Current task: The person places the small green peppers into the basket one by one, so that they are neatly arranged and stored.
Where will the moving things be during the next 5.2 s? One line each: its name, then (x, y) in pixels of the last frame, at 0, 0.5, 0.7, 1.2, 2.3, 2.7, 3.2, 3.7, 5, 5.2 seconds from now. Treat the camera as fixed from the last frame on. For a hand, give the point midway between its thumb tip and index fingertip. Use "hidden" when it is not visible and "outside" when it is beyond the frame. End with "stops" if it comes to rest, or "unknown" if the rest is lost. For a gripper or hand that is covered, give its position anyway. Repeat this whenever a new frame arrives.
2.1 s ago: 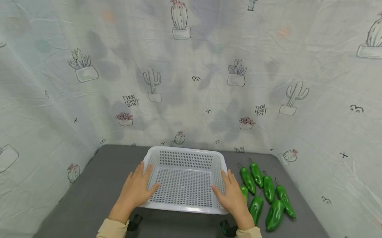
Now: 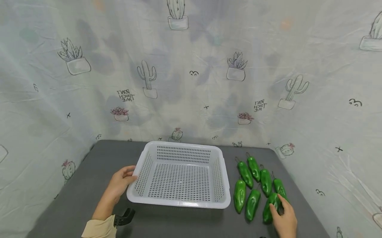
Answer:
green pepper: (271, 208) (269, 204) (270, 205) (271, 205) (271, 204) (271, 204) (272, 204) (272, 201) (248, 174) (242, 170)
right hand: (275, 201) (271, 202) (270, 201) (268, 201) (269, 202) (270, 202) (274, 204) (274, 200) (248, 169) (244, 164)

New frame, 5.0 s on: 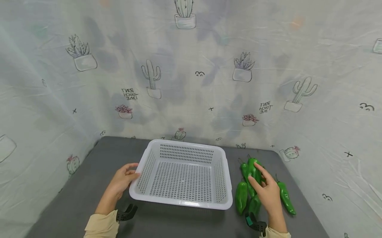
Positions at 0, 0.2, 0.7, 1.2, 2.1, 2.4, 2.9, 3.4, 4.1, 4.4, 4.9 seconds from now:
green pepper: (254, 176) (249, 172) (229, 161) (204, 156) (176, 160) (170, 161) (163, 166) (162, 170) (159, 173) (158, 177) (156, 180)
right hand: (251, 171) (247, 166) (226, 155) (199, 151) (169, 155) (163, 157) (156, 164) (155, 169) (152, 173) (151, 174) (149, 176)

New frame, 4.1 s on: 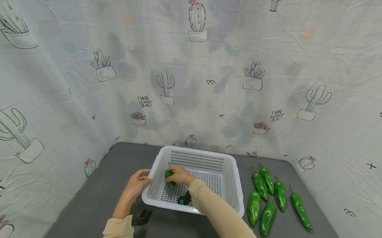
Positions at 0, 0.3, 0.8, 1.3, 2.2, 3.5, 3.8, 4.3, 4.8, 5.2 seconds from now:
green pepper: (170, 178) (169, 182) (167, 185) (167, 184) stops
right hand: (163, 178) (162, 179) (160, 180) (164, 173) (191, 162) (264, 175) (271, 189) (270, 204) (268, 208) (265, 208)

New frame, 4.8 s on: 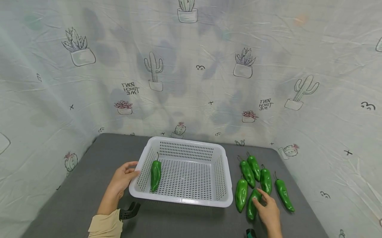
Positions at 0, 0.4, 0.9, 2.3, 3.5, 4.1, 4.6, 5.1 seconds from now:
green pepper: (254, 204) (253, 204) (251, 204) (255, 194) (221, 166) (195, 157) (179, 160) (172, 167)
right hand: (256, 196) (252, 196) (251, 196) (256, 185) (217, 157) (192, 149) (173, 153) (165, 161)

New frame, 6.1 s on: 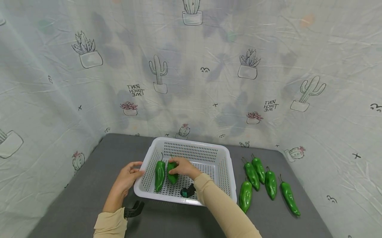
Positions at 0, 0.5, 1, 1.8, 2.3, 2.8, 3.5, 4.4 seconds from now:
right hand: (166, 169) (165, 171) (164, 171) (163, 172) (163, 171) (166, 166) (180, 156) (225, 151)

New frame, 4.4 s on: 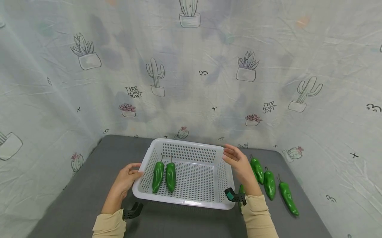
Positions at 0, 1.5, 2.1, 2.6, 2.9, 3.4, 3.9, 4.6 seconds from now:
light green pepper: (242, 194) (242, 194) (242, 197) (242, 197) (242, 198) (242, 197) (244, 193) (246, 183)
right hand: (223, 152) (245, 190) (242, 188) (241, 189) (241, 189) (242, 189) (243, 185) (245, 175)

